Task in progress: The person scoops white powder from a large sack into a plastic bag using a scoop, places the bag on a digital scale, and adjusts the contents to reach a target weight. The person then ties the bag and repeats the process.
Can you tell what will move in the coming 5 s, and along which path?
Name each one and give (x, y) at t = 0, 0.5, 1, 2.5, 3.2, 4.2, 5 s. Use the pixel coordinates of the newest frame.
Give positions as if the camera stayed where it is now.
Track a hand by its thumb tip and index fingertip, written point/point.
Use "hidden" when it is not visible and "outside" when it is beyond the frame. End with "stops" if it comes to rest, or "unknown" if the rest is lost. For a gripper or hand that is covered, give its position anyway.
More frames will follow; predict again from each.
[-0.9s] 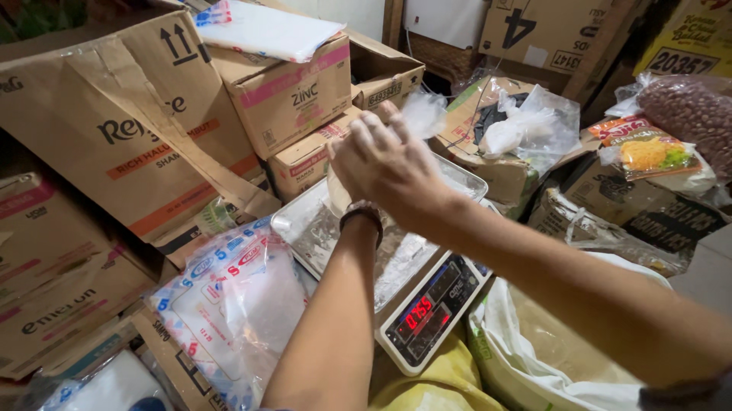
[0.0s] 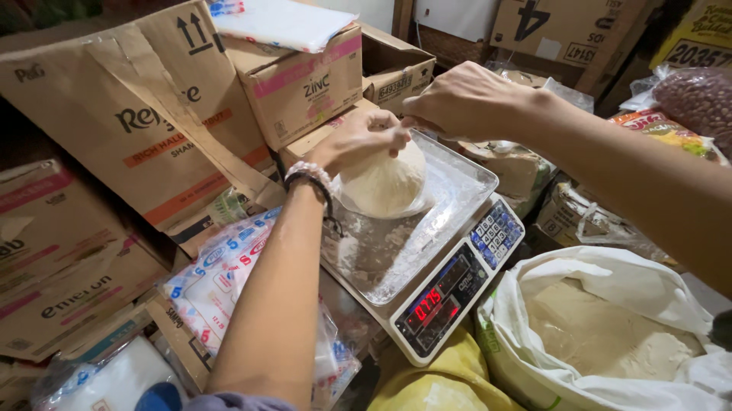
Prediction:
clear plastic bag of white powder: (383, 180) (382, 179) (384, 177) (387, 192) (379, 206) (378, 211) (377, 197)
left hand: (398, 137)/(399, 147) (376, 133)/(383, 111) (385, 132)/(402, 130) (382, 124)/(379, 126) (385, 127)/(379, 131) (385, 132)/(380, 135) (364, 147)/(370, 137)
right hand: (412, 120)/(430, 118) (403, 119)/(384, 105) (397, 118)/(400, 115) (392, 116)/(386, 131) (387, 125)/(372, 149) (371, 143)/(350, 160) (374, 147)/(389, 102)

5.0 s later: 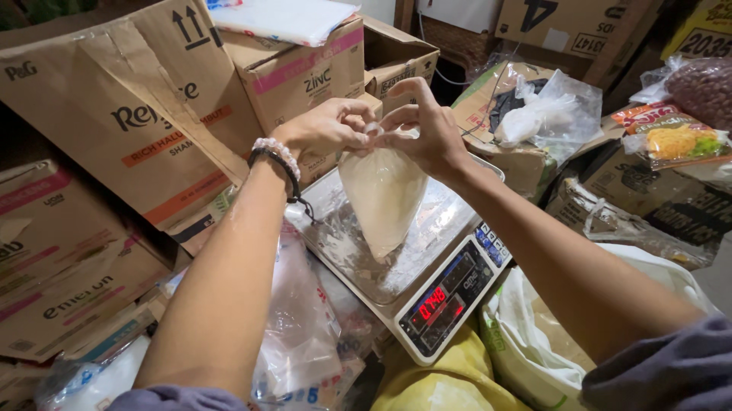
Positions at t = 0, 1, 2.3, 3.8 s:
left hand: (368, 141)/(375, 131) (376, 124)/(376, 122) (377, 109)/(383, 118) (388, 122)/(377, 115)
right hand: (379, 142)/(395, 95) (384, 120)/(387, 116) (383, 120)/(383, 112) (386, 104)/(391, 107)

